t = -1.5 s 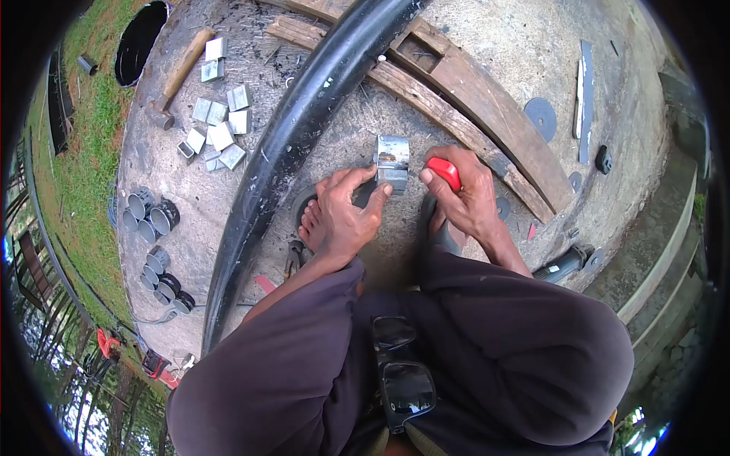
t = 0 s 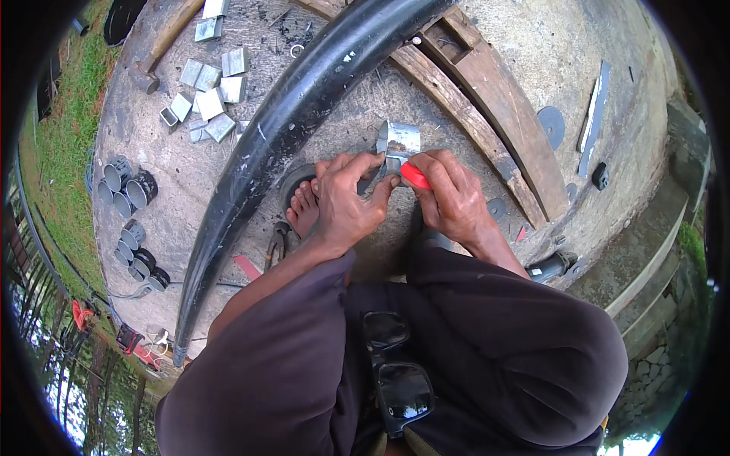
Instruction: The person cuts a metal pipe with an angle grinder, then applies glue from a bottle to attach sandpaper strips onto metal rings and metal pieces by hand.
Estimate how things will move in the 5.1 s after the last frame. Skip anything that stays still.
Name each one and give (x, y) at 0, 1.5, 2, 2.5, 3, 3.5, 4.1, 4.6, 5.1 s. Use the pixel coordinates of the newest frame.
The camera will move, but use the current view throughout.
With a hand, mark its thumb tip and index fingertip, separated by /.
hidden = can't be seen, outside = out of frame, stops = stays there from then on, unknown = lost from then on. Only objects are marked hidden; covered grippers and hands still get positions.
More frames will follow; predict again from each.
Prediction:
galvanized metal ring: (399, 142) (401, 140) (400, 141) (396, 144) (387, 159) (362, 197) (383, 249) (359, 233) (215, 310)
red glue bottle: (415, 176) (414, 173) (409, 177) (469, 178) (496, 112) (497, 88) (494, 83) (496, 93) (496, 93)
left hand: (393, 181)/(383, 161) (394, 182)/(384, 161) (394, 183)/(383, 163) (394, 182)/(379, 163) (394, 177)/(384, 162) (359, 199)/(361, 190) (373, 241)/(374, 233) (370, 228)/(357, 223) (241, 291)/(234, 270)
right hand: (416, 182)/(412, 162) (414, 182)/(410, 161) (415, 183)/(407, 160) (464, 181)/(466, 167) (488, 116)/(500, 95) (490, 90)/(509, 69) (504, 92)/(524, 71) (470, 140)/(484, 117) (417, 182)/(419, 158)

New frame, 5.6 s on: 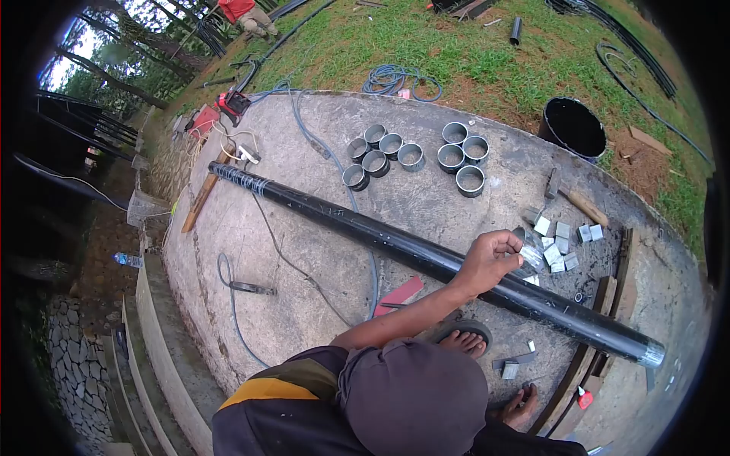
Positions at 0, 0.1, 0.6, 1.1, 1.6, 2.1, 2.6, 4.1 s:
galvanized metal ring: (527, 253) (525, 250) (485, 213) (431, 186) stops
left hand: (521, 260)/(521, 252) (519, 258)/(519, 251) (481, 218)/(479, 208) (430, 193)/(429, 183) (471, 283)/(459, 272) unknown

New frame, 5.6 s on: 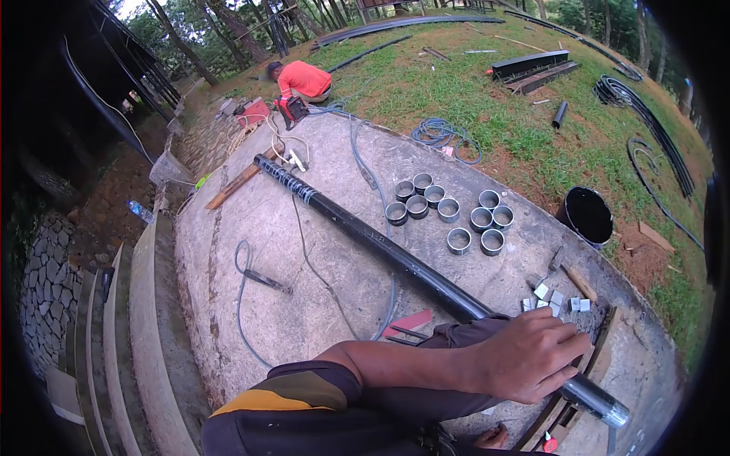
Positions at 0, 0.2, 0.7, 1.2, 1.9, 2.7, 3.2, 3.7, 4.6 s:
red glue bottle: (551, 445) (551, 445) (551, 445) (551, 445) (551, 445) (551, 445) (551, 445) (544, 440) (514, 419)
left hand: (569, 374)/(573, 349) (569, 375)/(572, 351) (562, 382)/(571, 357) (549, 379)/(549, 351) (521, 347)/(519, 341) (496, 395)/(513, 392) (506, 387)/(518, 388) (501, 394)/(504, 388) (516, 394)/(523, 390)
right hand: (495, 431)/(503, 424) (493, 432)/(502, 425) (491, 432)/(500, 426) (493, 431)/(500, 425) (496, 430)/(502, 427) (494, 428)/(503, 427) (527, 445)/(542, 440) (537, 444)/(553, 440) (522, 424)/(526, 418)

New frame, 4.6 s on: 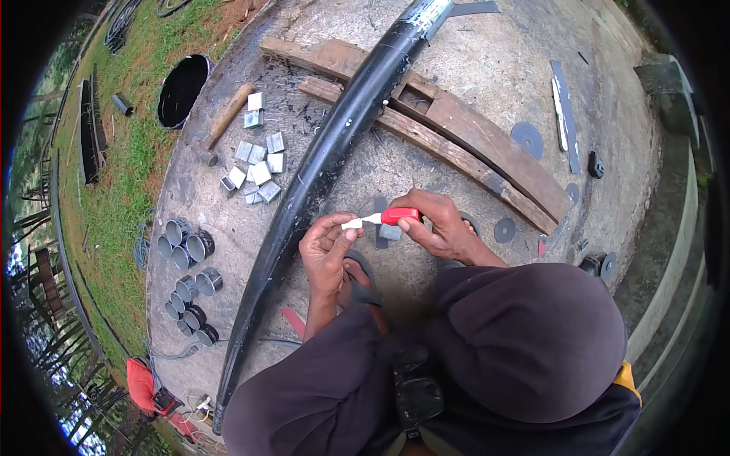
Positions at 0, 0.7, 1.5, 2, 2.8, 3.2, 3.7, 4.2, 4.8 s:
red glue bottle: (399, 215) (386, 236) (334, 208) stops
small white bottle cap: (351, 225) (357, 249) (328, 223) (328, 223) hidden hidden hidden hidden hidden
long dark sandpaper strip with white marks: (566, 116) (566, 116) (566, 116) (566, 116) (579, 99) (487, 67) (443, 62) (431, 67) (443, 60)
left hand: (353, 231)/(347, 218) (366, 246)/(368, 234) (363, 249)/(360, 228) (382, 274)/(383, 263) (458, 132)/(456, 115) (473, 45)/(476, 51) (426, 52)/(434, 56) (394, 17)/(402, 21) (387, 23)/(379, 15)
right hand: (400, 222)/(392, 211) (380, 247)/(376, 227) (462, 151)/(469, 127) (560, 120)/(572, 112) (589, 126)/(592, 121) (523, 111)/(521, 97) (455, 65)/(451, 68) (464, 84)/(461, 74) (525, 94)/(531, 84)

